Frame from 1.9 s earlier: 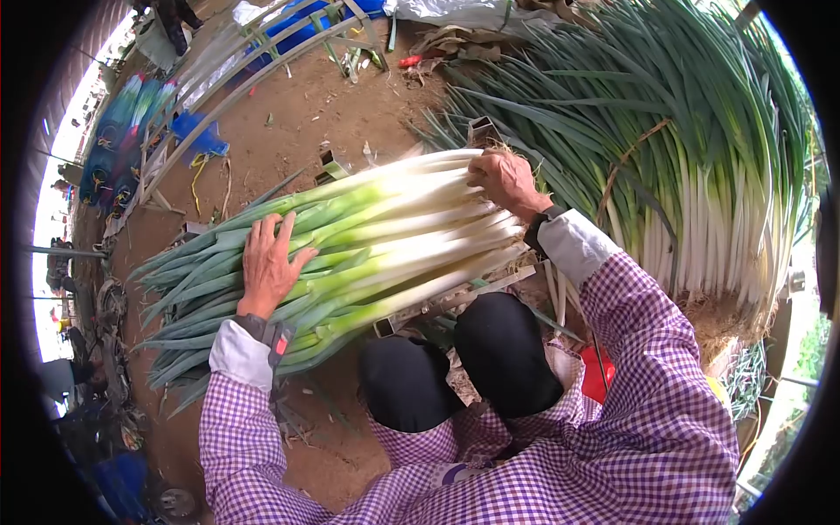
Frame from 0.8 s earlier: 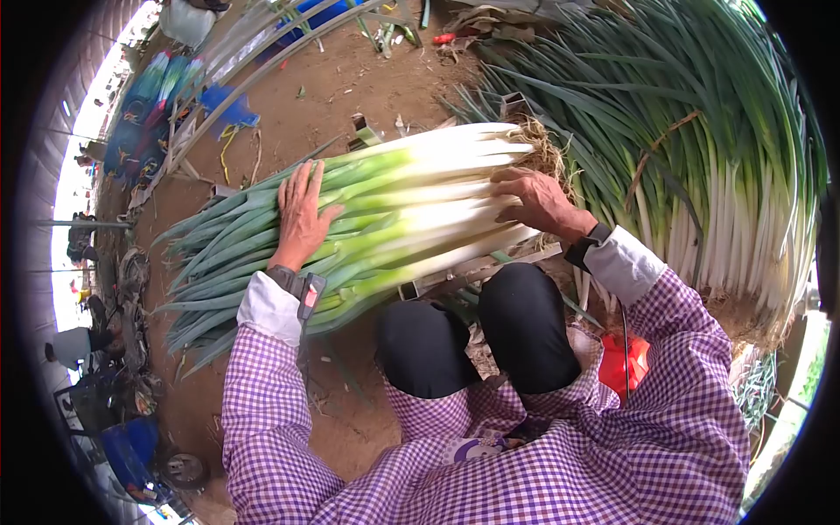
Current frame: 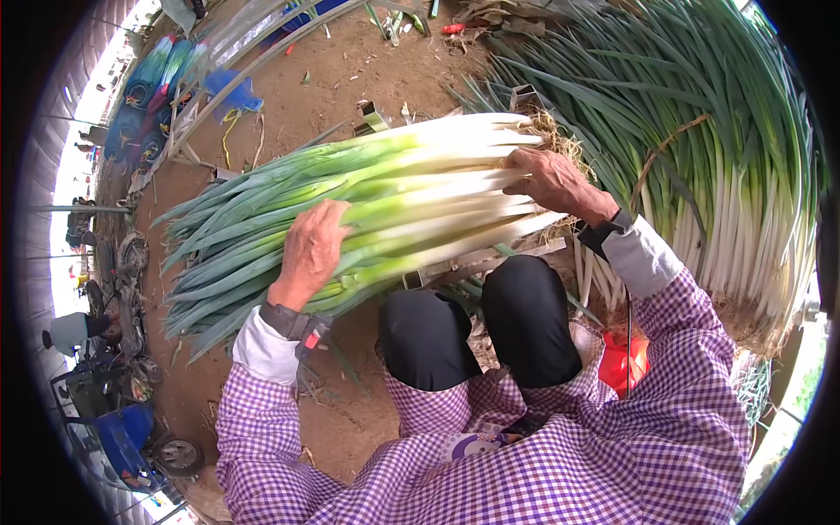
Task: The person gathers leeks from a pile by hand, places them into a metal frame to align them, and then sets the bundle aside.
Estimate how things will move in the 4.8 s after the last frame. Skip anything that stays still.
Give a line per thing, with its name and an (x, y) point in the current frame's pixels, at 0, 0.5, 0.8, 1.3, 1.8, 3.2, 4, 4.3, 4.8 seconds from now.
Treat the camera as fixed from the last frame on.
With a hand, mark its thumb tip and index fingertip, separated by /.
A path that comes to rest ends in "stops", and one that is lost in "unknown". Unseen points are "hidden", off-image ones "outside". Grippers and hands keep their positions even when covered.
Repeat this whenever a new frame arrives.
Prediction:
left hand: (345, 232)/(345, 208) (351, 225)/(341, 198) (354, 236)/(345, 215) (353, 222)/(345, 205) (343, 202)/(337, 179) (351, 204)/(327, 164) (360, 206)/(335, 181) (359, 202)/(335, 180) (359, 194)/(335, 175)
right hand: (510, 191)/(513, 170) (504, 185)/(501, 169) (511, 198)/(507, 191) (540, 193)/(530, 184) (517, 168)/(515, 161) (469, 172)/(464, 139) (467, 171)/(469, 159) (469, 168)/(471, 159) (449, 169)/(460, 157)

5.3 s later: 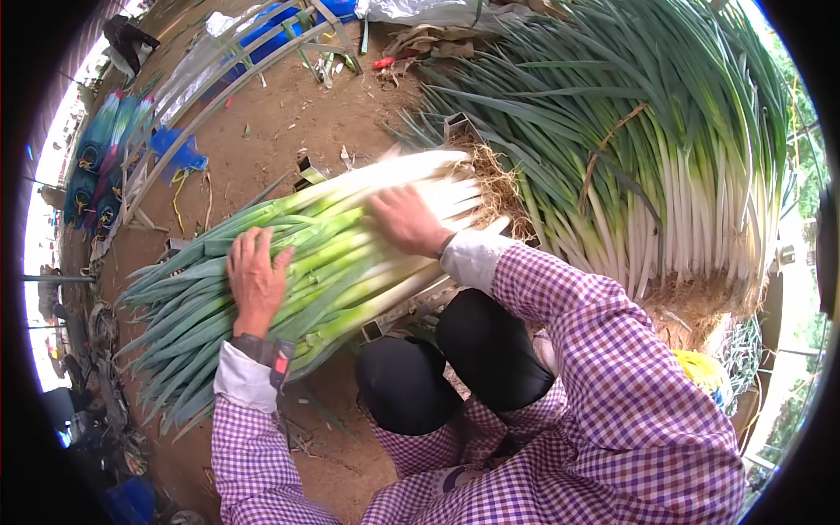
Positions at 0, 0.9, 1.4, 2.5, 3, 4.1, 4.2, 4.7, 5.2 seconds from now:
large bundle of leeks: (322, 260) (322, 257) (325, 252) (339, 251) (340, 252) (334, 234) (336, 239) (341, 241) (346, 243)
left hand: (289, 254)/(267, 234) (310, 276)/(282, 236) (316, 276)/(282, 236) (310, 277)/(281, 239) stops
right hand: (363, 220)/(374, 208) (365, 225)/(376, 210) (420, 186)/(427, 178) (416, 209)/(416, 176) (589, 190)/(602, 156) (760, 273)/(762, 272) (757, 275)/(761, 273) (758, 286)/(759, 277) (745, 255)/(751, 258)

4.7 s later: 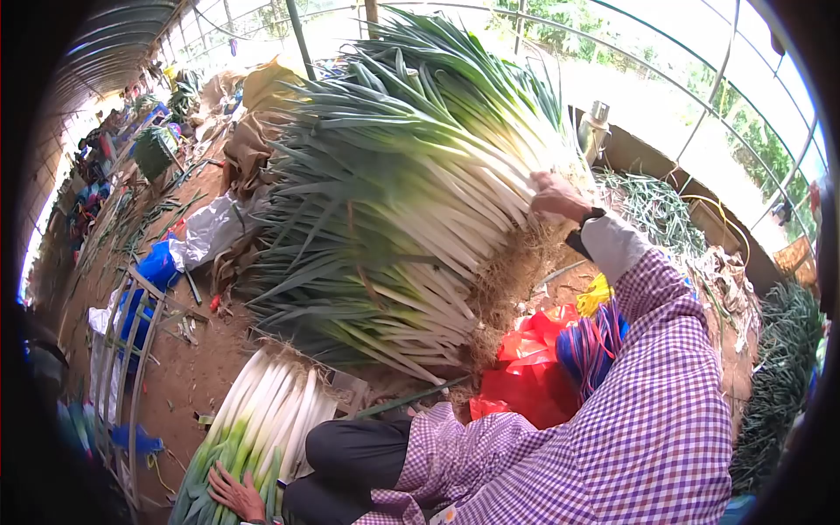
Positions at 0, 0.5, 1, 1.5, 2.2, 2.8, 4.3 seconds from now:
large bundle of leeks: (239, 446) (242, 446) (242, 443) (242, 445) (241, 471) stops
handful of leeks: (440, 142) (436, 143) (442, 127) (429, 121) (427, 244) (367, 363) (210, 448)
left hand: (246, 479)/(217, 467) (246, 479)/(216, 466) (248, 480)/(217, 466) (248, 482)/(217, 467) (362, 368)/(377, 333) (293, 362)/(320, 313) (174, 493)/(183, 488)
right hand: (534, 203)/(532, 194) (496, 203)/(512, 193) (524, 159)/(538, 151) (535, 158)/(545, 140) (505, 358)/(502, 332) (530, 430)/(518, 391) (259, 369)/(244, 371)

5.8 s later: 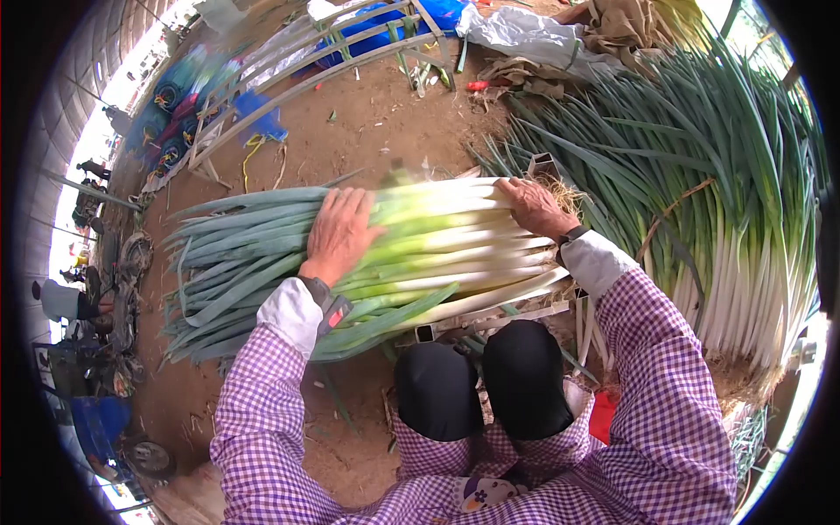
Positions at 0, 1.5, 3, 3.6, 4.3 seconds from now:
large bundle of leeks: (391, 269) (402, 250) (384, 261) (377, 261) (369, 265)
handful of leeks: (381, 207) (407, 203) hidden hidden hidden
left hand: (382, 231)/(370, 194) (385, 222)/(372, 203) (390, 219)/(377, 203) (353, 194)/(337, 176) (254, 221)/(244, 232)
right hand: (513, 202)/(500, 188) (487, 206)/(495, 187) (466, 222)/(467, 184) (459, 222)/(455, 184) (458, 223)/(453, 183)

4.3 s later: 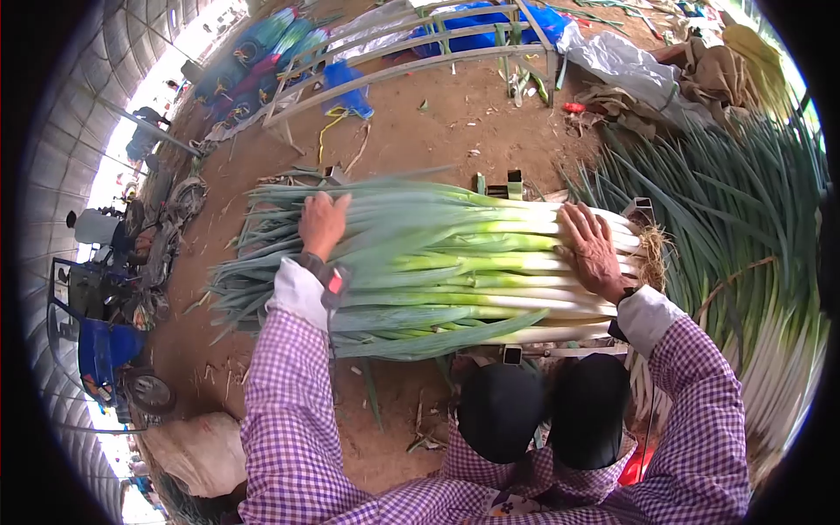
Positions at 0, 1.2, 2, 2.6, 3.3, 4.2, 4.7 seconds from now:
large bundle of leeks: (459, 269) (483, 264) (480, 262) (489, 252) stops
single leek: hidden hidden hidden (653, 372) (630, 335) (617, 301) (604, 327)
left hand: (347, 198)/(331, 206) (423, 234)/(418, 195) (448, 348)/(452, 334) (375, 418)/(376, 405) (605, 420)/(612, 406) (602, 429)/(612, 418) (603, 428)/(611, 417)
right hand: (560, 249)/(564, 210) (617, 288)/(616, 253) (614, 284)/(614, 254) (638, 294)/(641, 265) (619, 386)/(625, 382) (593, 393)/(604, 382) (656, 369)/(666, 356)

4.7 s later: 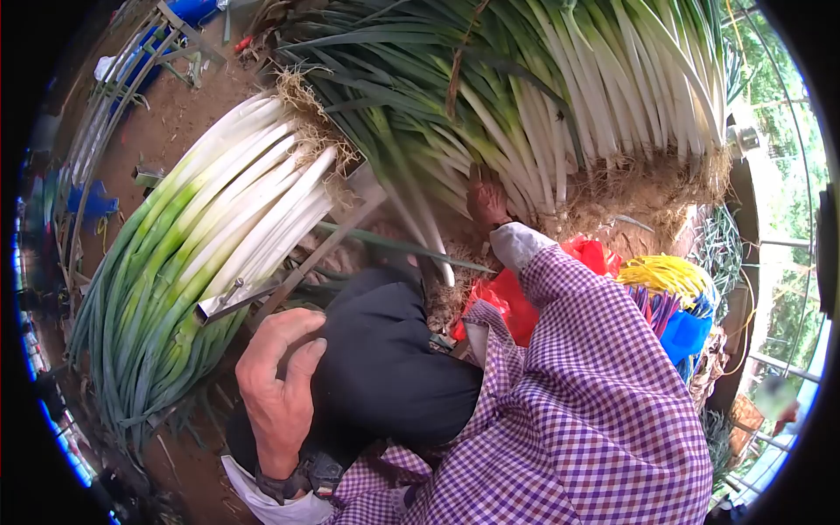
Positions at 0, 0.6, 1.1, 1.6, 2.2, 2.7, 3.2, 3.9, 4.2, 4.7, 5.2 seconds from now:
handful of leeks: (440, 151) (434, 154) (426, 158) (420, 161) (527, 231) (652, 370) (697, 290) (533, 241) (533, 237) (429, 210) (118, 295)
left hand: (316, 343)/(314, 322) (320, 355)/(313, 328) (315, 356)/(313, 330) (319, 349)/(320, 328) (339, 359)/(338, 333) (619, 354)/(635, 285) (752, 401)/(774, 262) (553, 295)/(544, 270) (575, 287)/(553, 255) (682, 367)/(606, 294) unknown
right hand: (473, 185)/(474, 164) (465, 192)/(466, 178) (453, 207)/(458, 187) (444, 216)/(456, 187) (594, 304)/(589, 270) (664, 460)/(664, 429) (629, 384)/(628, 343) (528, 272)/(523, 244) (522, 282)/(520, 254) (513, 331)/(513, 277) (476, 270)/(497, 189)

